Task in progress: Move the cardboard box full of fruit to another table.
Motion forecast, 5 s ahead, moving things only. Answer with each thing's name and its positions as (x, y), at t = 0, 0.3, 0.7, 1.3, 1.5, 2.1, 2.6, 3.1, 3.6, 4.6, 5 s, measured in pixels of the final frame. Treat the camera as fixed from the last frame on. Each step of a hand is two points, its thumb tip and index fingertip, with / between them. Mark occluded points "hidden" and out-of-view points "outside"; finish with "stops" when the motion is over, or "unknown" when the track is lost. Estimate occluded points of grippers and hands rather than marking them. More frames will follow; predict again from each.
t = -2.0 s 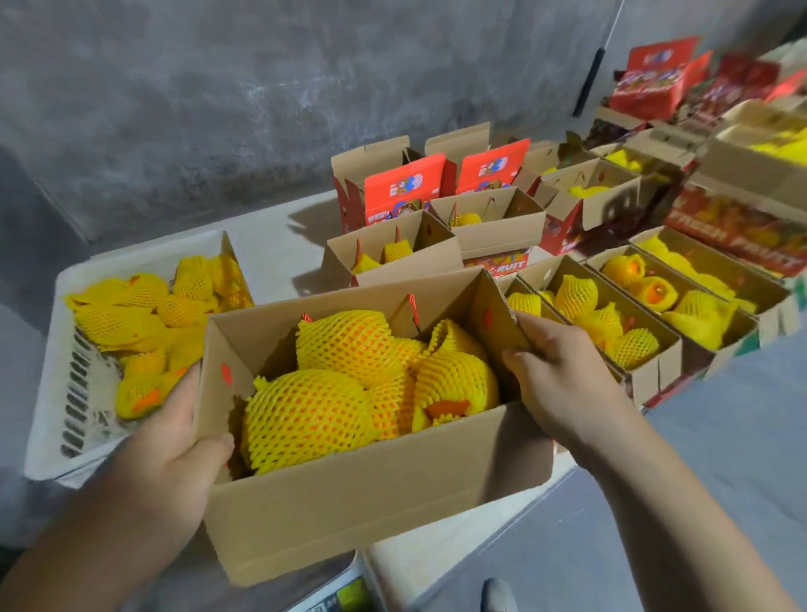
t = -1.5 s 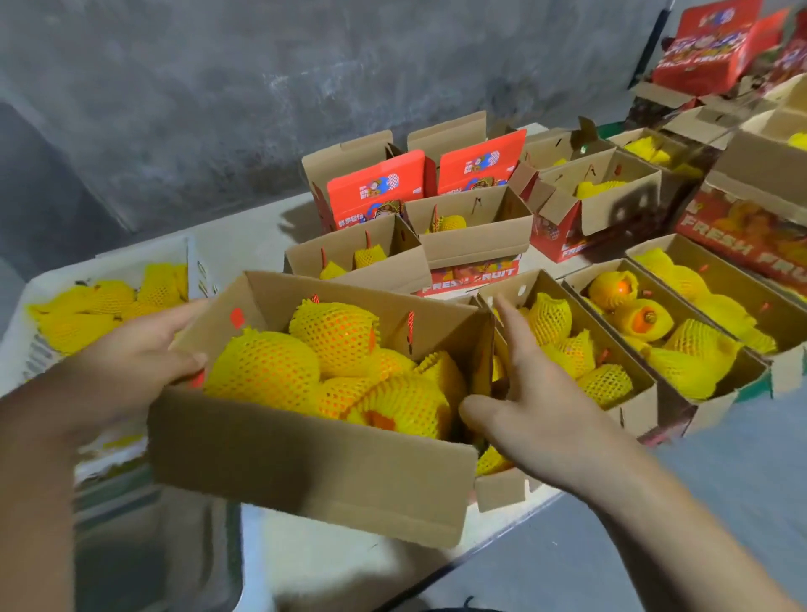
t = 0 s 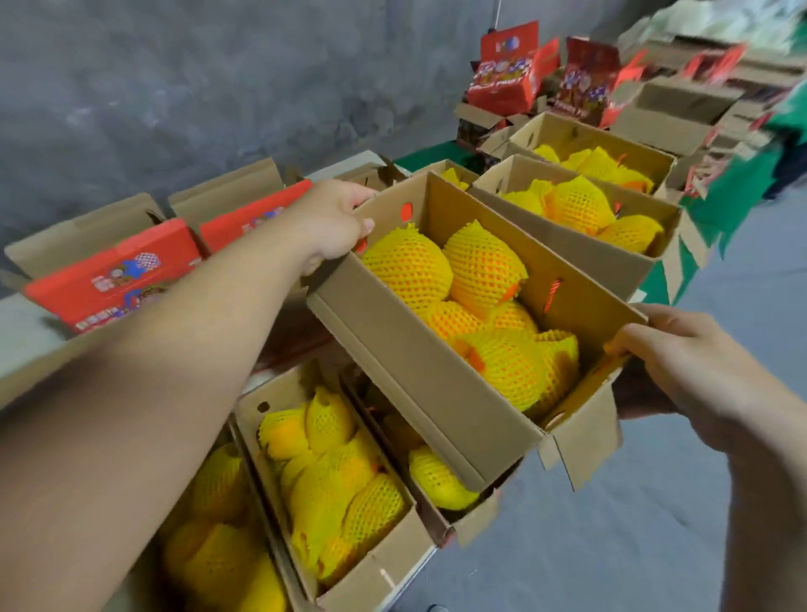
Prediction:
open cardboard box full of netted fruit: (467, 322) (493, 330) (492, 326) (490, 315) (485, 313) (479, 309) (504, 307) stops
open red cardboard fruit box: (104, 398) (104, 398) (104, 398) (104, 398) (104, 398) (104, 398) (104, 398) (104, 398) (110, 436) outside outside
left hand: (370, 221)/(392, 206) (418, 214)/(427, 215) (460, 232)/(437, 229) (440, 266)/(411, 246) (438, 273)/(399, 250) (442, 252)/(383, 223) (298, 393)/(287, 368) (29, 487)/(34, 458) (84, 530)/(87, 529) outside outside
right hand: (615, 347)/(588, 327) (622, 313)/(619, 308) (524, 322)/(533, 323) (525, 336)/(515, 330) (523, 347)/(514, 338) (497, 329)/(501, 308) (303, 400)/(306, 381) (69, 490)/(85, 444) (106, 491)/(113, 442) outside outside

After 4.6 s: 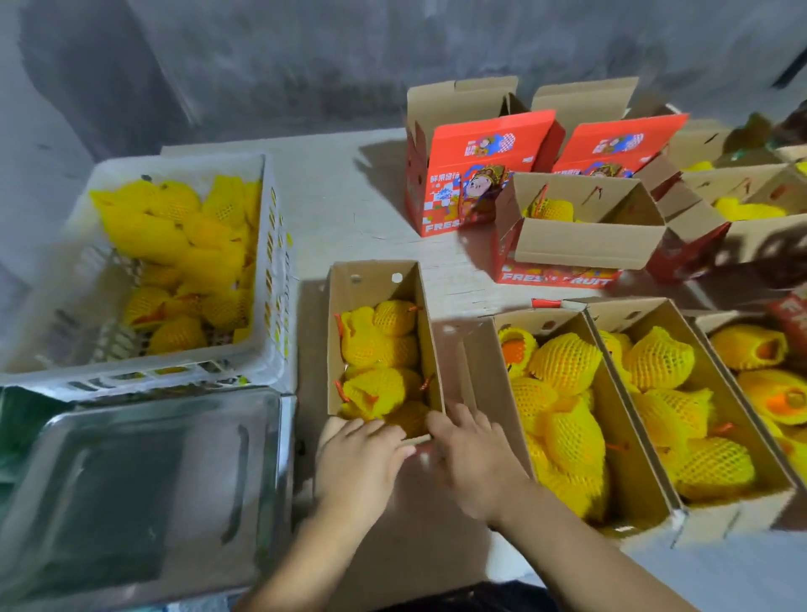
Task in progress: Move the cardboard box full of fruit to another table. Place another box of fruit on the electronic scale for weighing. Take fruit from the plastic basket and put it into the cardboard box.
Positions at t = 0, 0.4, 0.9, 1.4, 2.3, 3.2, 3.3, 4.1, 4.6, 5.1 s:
open red cardboard fruit box: (381, 353) (388, 404) (425, 478) (424, 491) (366, 441) (142, 459) (144, 460) (148, 451) stops
left hand: (413, 452)/(392, 458) (369, 475)/(346, 407) (419, 605)/(394, 527) (374, 427)/(364, 363) outside/(113, 589) outside outside outside outside outside
right hand: (429, 461)/(430, 435) (452, 508)/(458, 499) outside/(532, 520) outside/(532, 525) outside/(595, 496) (119, 497)/(57, 493) (96, 534)/(103, 487) outside outside outside

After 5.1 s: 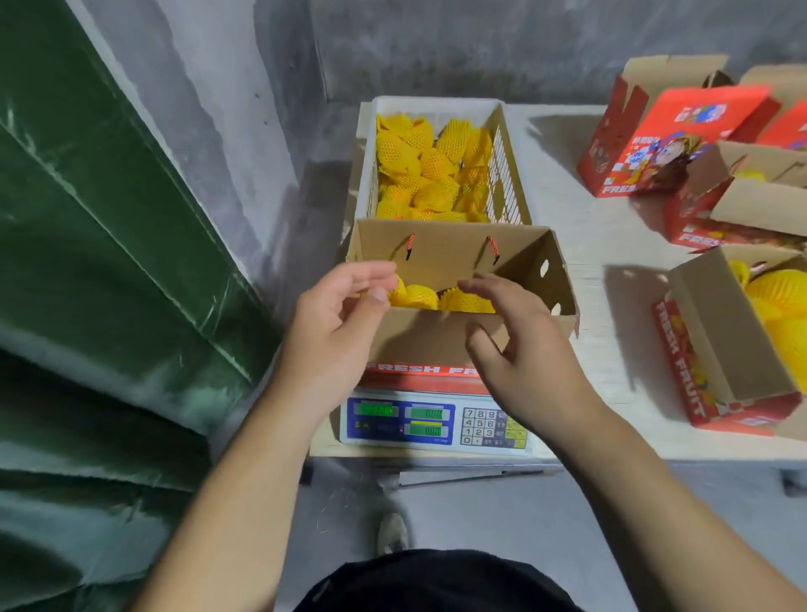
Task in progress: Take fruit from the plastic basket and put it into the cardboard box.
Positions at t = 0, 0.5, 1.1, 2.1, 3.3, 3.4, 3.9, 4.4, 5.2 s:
orange in yellow foam net: hidden (462, 173) (428, 196) (410, 179) (417, 173) (418, 172) (406, 163) (409, 171) (414, 174)
left hand: (379, 290)/(397, 265) (413, 160)/(424, 152) (408, 180)/(413, 183) (416, 190)/(414, 146) (398, 177)/(404, 144) (395, 173)/(403, 146) (418, 159)/(390, 149) (419, 184)/(391, 155) (423, 190)/(408, 148)
right hand: (476, 330)/(461, 287) (493, 177)/(481, 158) (433, 210)/(430, 179) (419, 169)/(415, 172) (421, 155)/(407, 182) (424, 149)/(406, 173) (415, 147)/(398, 150) (414, 142)/(396, 158) (407, 163)/(401, 170)

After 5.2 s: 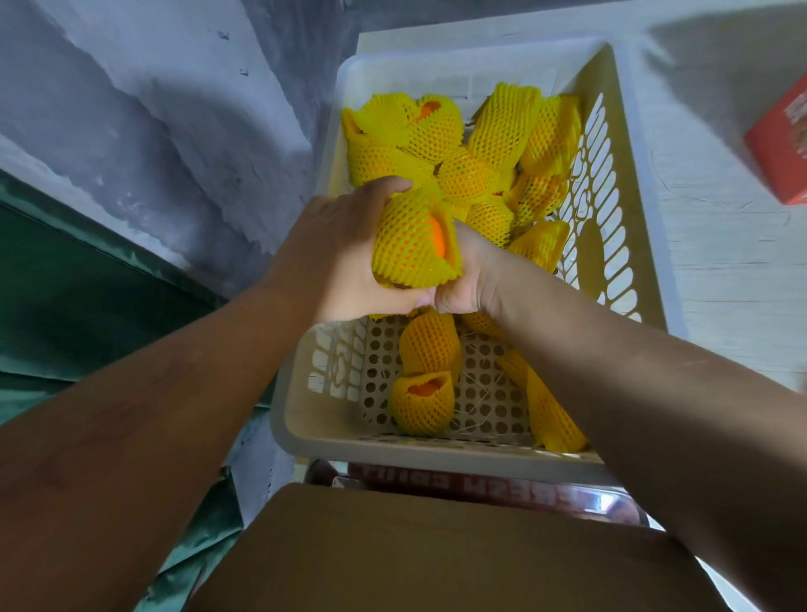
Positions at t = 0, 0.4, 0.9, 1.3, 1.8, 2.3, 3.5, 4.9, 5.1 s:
orange in yellow foam net: (416, 240) (414, 239) (410, 240) (411, 238) (419, 257) (353, 575) outside stops
orange in yellow foam net: (435, 297) (435, 297) (444, 296) (463, 278) (482, 283) hidden outside hidden outside
left hand: (427, 300)/(401, 192) (418, 293)/(385, 210) (422, 289)/(387, 220) (423, 289)/(388, 222) (429, 334)/(405, 225) unknown
right hand: (403, 211)/(385, 247) (419, 234)/(432, 229) (422, 311)/(445, 260) (456, 309)/(457, 257) (470, 337)/(470, 221) unknown

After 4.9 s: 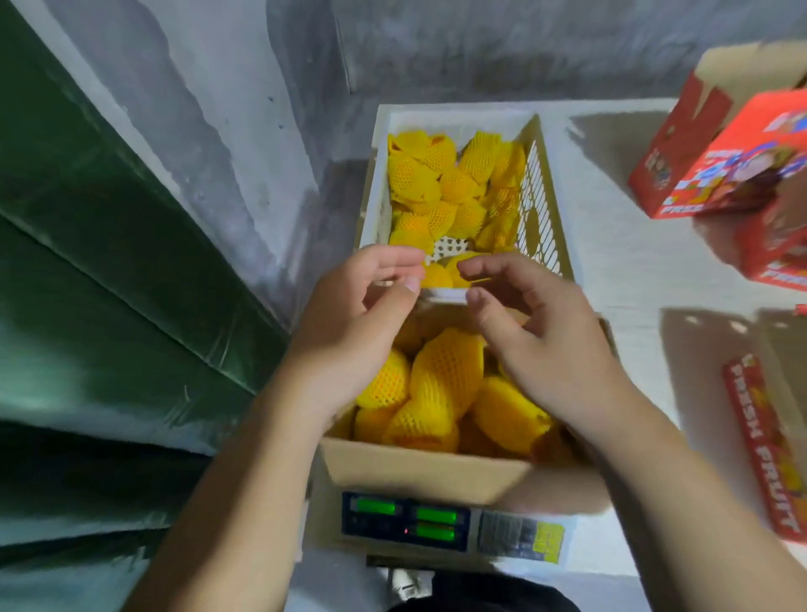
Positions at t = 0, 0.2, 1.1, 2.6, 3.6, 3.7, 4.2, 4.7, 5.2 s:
orange in yellow foam net: (432, 282) (432, 282) (426, 266) hidden (381, 387) stops
orange in yellow foam net: (468, 272) (468, 272) (464, 266) (309, 492) (465, 382) (478, 364) (474, 387) (470, 406) (470, 406)
left hand: (416, 273)/(431, 255) (437, 228)/(448, 219) (445, 262)/(425, 242) outside/(212, 517) outside/(228, 530) outside/(225, 551) outside/(283, 586) (278, 590)/(298, 531) (391, 359)/(403, 339)
right hand: (473, 289)/(462, 270) (501, 215)/(491, 203) (447, 275)/(438, 235) outside/(230, 599) (397, 555)/(468, 428) (446, 521)/(489, 375) outside/(335, 571) outside/(302, 543) (424, 380)/(407, 334)

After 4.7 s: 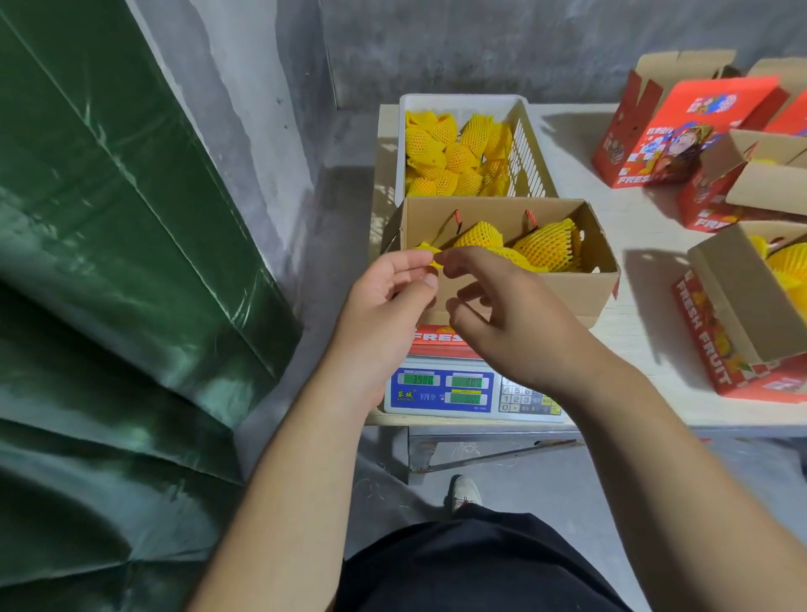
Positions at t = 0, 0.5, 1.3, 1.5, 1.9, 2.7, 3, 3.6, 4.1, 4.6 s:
orange in yellow foam net: (457, 227) (457, 227) (457, 227) (454, 248) (446, 239) (475, 145) (464, 160) (480, 147) hidden hidden
orange in loose yellow foam net: (517, 220) (517, 220) (517, 220) (516, 227) (513, 224) (506, 220) (503, 226) (523, 103) (581, 137) (506, 253)
left hand: (429, 272)/(433, 252) (459, 201)/(469, 184) (455, 213)/(456, 210) (457, 261)/(458, 253) (455, 254)/(451, 242) (477, 147)/(459, 148) (466, 162)/(453, 160) (467, 153)/(459, 141) (493, 168)/(471, 145) (455, 234)/(456, 216)
right hand: (448, 300)/(436, 257) (485, 205)/(471, 181) (499, 240)/(492, 216) (509, 243)/(493, 233) (507, 249)/(486, 238) (508, 246)/(487, 245) (498, 251)/(469, 241) (488, 159)/(491, 132) (535, 156)/(542, 146) (509, 207)/(476, 210)

